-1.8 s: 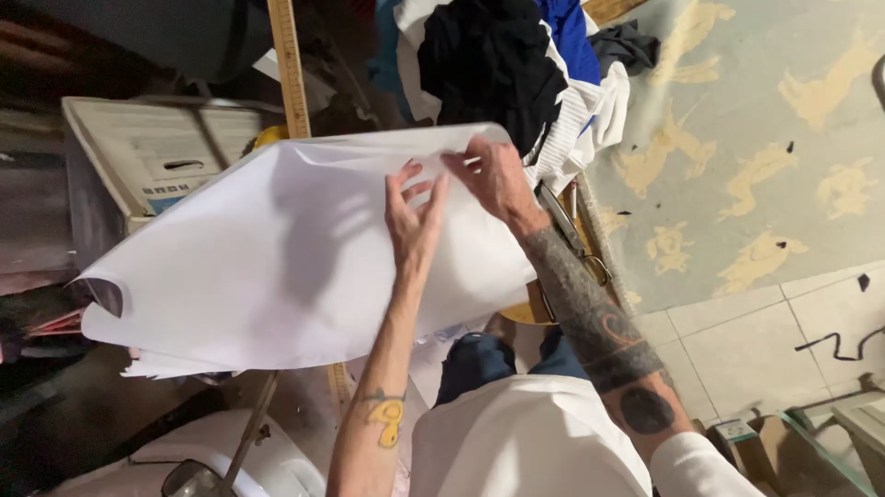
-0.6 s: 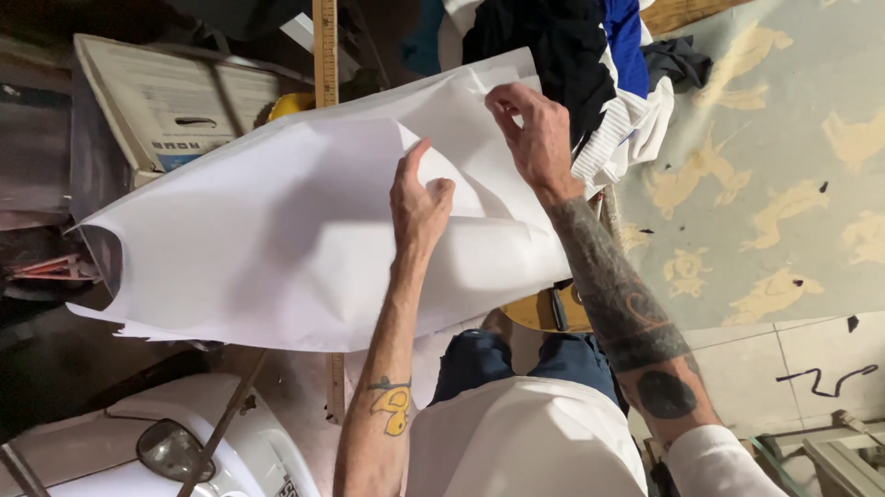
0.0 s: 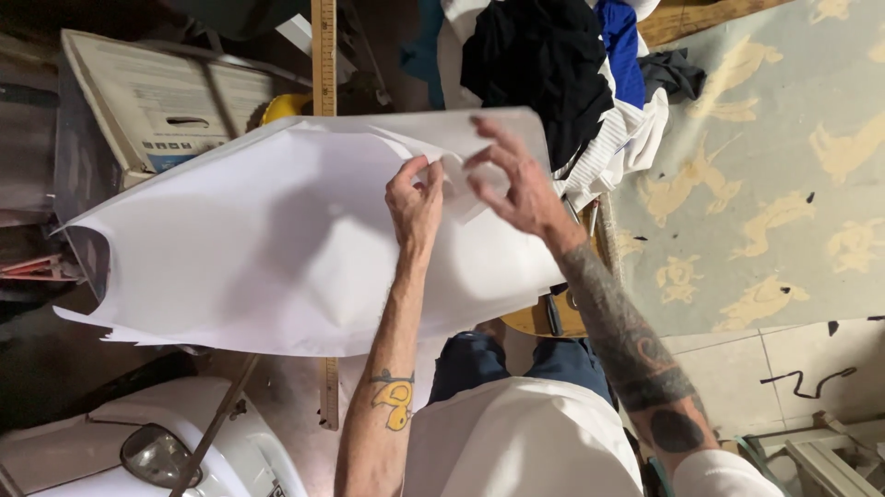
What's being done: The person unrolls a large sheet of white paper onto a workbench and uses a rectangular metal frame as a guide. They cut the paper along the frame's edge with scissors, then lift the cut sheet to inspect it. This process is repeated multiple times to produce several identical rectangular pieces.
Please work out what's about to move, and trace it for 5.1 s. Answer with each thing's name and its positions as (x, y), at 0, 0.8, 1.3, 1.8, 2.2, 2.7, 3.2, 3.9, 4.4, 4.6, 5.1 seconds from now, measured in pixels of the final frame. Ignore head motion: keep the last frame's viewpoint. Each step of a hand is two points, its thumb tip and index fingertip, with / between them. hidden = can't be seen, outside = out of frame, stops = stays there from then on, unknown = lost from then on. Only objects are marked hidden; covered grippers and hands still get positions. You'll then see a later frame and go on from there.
stack of white paper sheets: (311, 235) (307, 229) (315, 228) (311, 230) (313, 237) (309, 237) (309, 237) (300, 239) (351, 230) (408, 209) (630, 254)
left hand: (441, 163)/(431, 160) (425, 186)/(406, 151) (437, 145)/(440, 157) (420, 193)/(378, 147) (433, 169)/(419, 160) (431, 179)/(438, 155) (453, 140)/(448, 151) (426, 170)/(411, 135) (423, 131)/(389, 118) (451, 159)/(432, 140) outside
right hand: (466, 179)/(466, 167) (498, 116)/(508, 100) (491, 157)/(492, 152) (489, 128)/(502, 104) (479, 150)/(490, 147) (523, 104)/(528, 105) (491, 163)/(493, 156) (465, 198)/(449, 178) (558, 207)/(549, 186) (780, 225)/(773, 215) outside

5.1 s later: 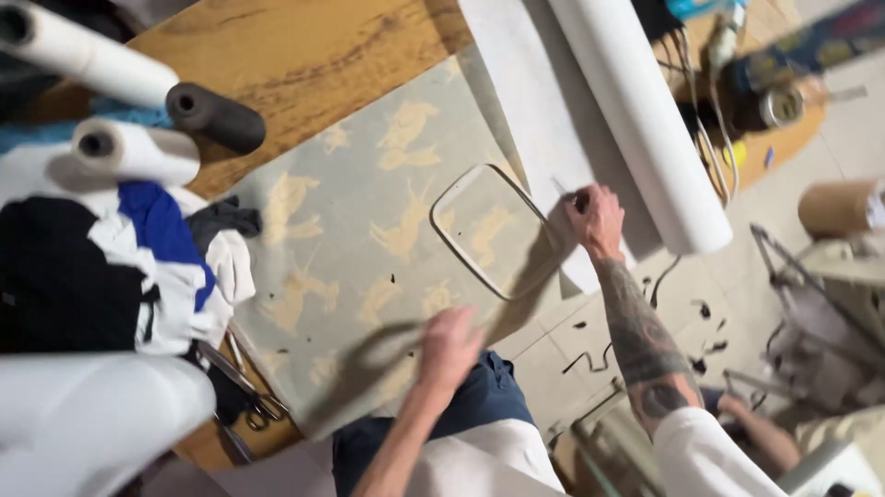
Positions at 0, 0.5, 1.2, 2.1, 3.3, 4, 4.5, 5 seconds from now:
rounded rectangular frame: (495, 232) (426, 266) (311, 355) (311, 355) (311, 355) (317, 359) (483, 290) (485, 288)
green-handled scissors: (574, 199) (598, 234) (772, 211) (749, 279) (732, 282) (736, 281) (745, 324) (677, 382)
large white paper roll: (643, 117) (643, 117) (677, 67) (688, 46) (661, 86) (650, 108) (682, 172) (682, 172)
left hand: (483, 329)/(475, 306) (459, 330)/(459, 319) (510, 270)/(490, 264) (490, 239)/(485, 242) (388, 311)/(375, 307) (379, 357)/(372, 360) (492, 354)/(494, 349) (464, 348)/(479, 339)
right hand: (567, 208)/(580, 198) (575, 247)/(584, 240) (720, 207)/(731, 219) (748, 230)/(739, 252) (724, 238)/(722, 234) (728, 235)/(722, 236) (734, 276)/(726, 284) (672, 400)/(655, 378)

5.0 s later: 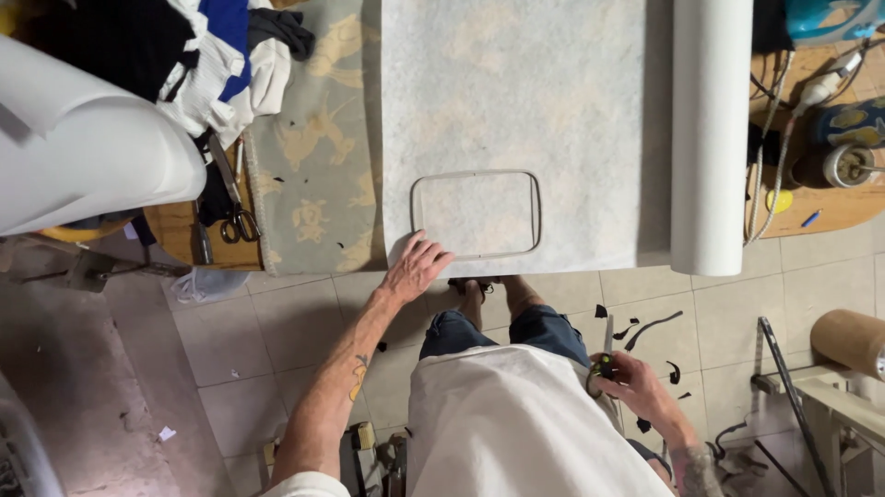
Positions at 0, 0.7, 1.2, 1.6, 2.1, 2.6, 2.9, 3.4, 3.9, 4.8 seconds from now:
green-handled scissors: (606, 359) (574, 322) (588, 331) (582, 310) (578, 298) (578, 289) (577, 289) (577, 290) (576, 285) (584, 230)
left hand: (431, 257)/(448, 256) (581, 309)/(587, 305) (561, 270)/(548, 271) (565, 266)/(554, 270) (572, 266)/(558, 270) (573, 268)/(558, 272) (573, 267)/(558, 272) (571, 270)/(559, 273) (570, 272)/(558, 277) (435, 132)/(420, 97)
right hand: (595, 382)/(589, 360) (588, 350)/(573, 340) (575, 353)/(585, 361) (575, 325)/(581, 335) (570, 312)/(574, 321) (571, 306)/(576, 317) (571, 306)/(576, 317) (570, 308)/(574, 317) (569, 306)/(572, 314) (577, 248)/(585, 262)

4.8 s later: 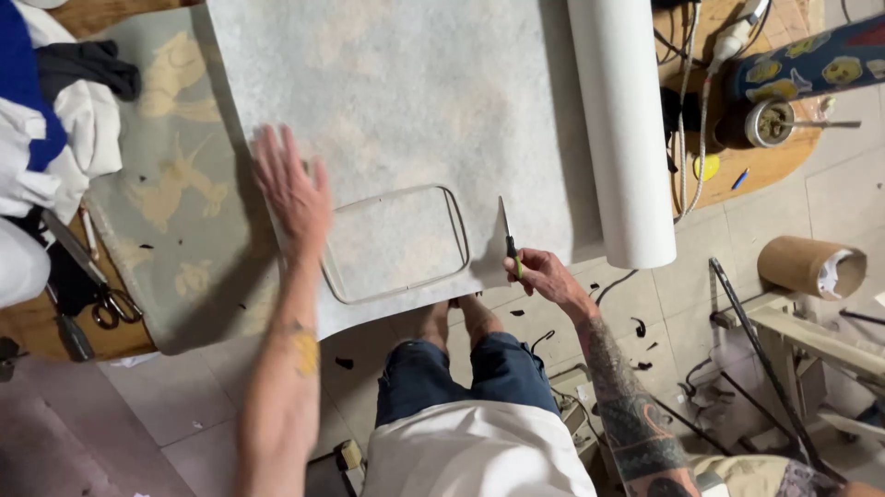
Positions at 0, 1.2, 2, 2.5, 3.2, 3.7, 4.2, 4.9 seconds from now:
rounded rectangular frame: (394, 244) (394, 244) (394, 244) (394, 244) (394, 244) (394, 244) (394, 244) (421, 245)
green-handled scissors: (509, 242) (492, 129) outside outside outside outside (543, 194) (543, 198)
long cut sheet of white paper: hidden hidden hidden hidden outside outside (348, 73) (336, 67)
left hand: (319, 159)/(284, 125) (300, 160)/(254, 126) (300, 155)/(254, 126) (300, 147)/(253, 117) (304, 167)/(257, 133) (303, 163)/(256, 129) (284, 176)/(238, 144) (289, 302)/(274, 294)
right hand: (504, 265)/(516, 276) (487, 153)/(499, 170) outside/(473, 3) outside outside outside (543, 218)/(563, 213) (472, 217)/(488, 206)

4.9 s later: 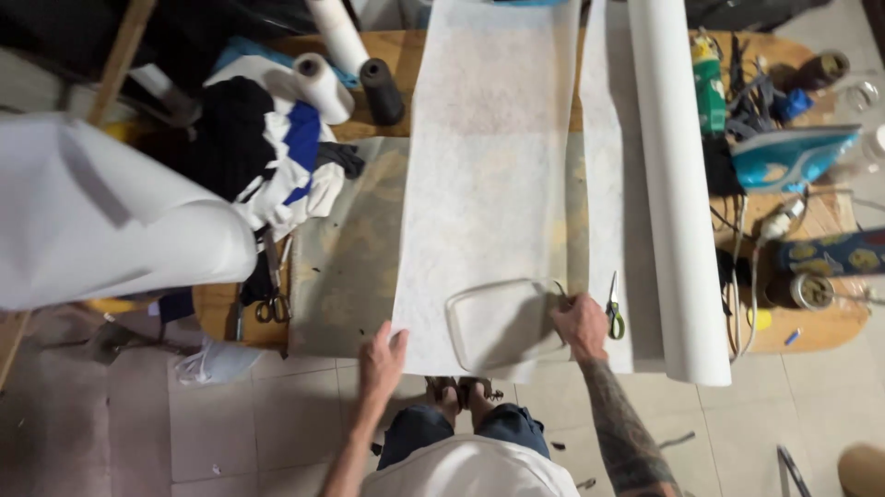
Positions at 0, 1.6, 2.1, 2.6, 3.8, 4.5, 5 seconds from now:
rounded rectangular frame: (506, 324) hidden hidden hidden hidden (506, 301) (525, 312)
long cut sheet of white paper: (487, 186) (128, 219) (144, 211) (150, 217) (106, 217) hidden hidden
left hand: (409, 332)/(396, 325) outside outside outside (11, 236)/outside (295, 340)/(300, 320) (485, 355)/(484, 350)
right hand: (552, 313)/(565, 309) (69, 143)/(73, 136) (81, 142)/(87, 142) (76, 142)/(83, 138) (112, 130)/(112, 127) (493, 341)/(504, 340) (611, 305)/(629, 298)

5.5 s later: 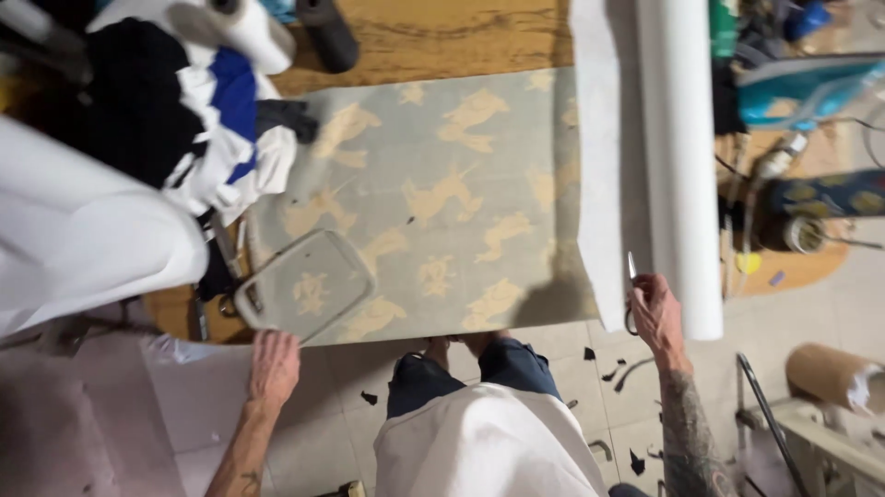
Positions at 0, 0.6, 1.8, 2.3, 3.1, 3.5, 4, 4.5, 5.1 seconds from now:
rounded rectangular frame: (306, 287) (294, 288) (294, 288) (294, 288) (337, 297) (460, 276) (466, 285) (467, 292) (473, 294)
green-handled scissors: (633, 290) (688, 357) (719, 377) (698, 366) (676, 422) (630, 427) (556, 345) (549, 323) (557, 313)
large white paper roll: (680, 166) (701, 158) (712, 182) (700, 191) (686, 241) stops
left hand: (300, 356)/(299, 342) (620, 248)/(579, 249) (365, 261)/(356, 267) (379, 259)/(377, 264) (364, 312)/(365, 297) (483, 318)/(494, 310) (428, 333)/(424, 317) (425, 328)/(419, 312) (390, 228)/(378, 198)
right hand: (633, 290)/(638, 283) (691, 327)/(695, 343) (726, 331)/(721, 347) (710, 328)/(704, 351) (678, 383)/(670, 390) (614, 401)/(615, 403) (538, 336)/(547, 327) (518, 320)/(531, 317) (531, 309)/(540, 313)

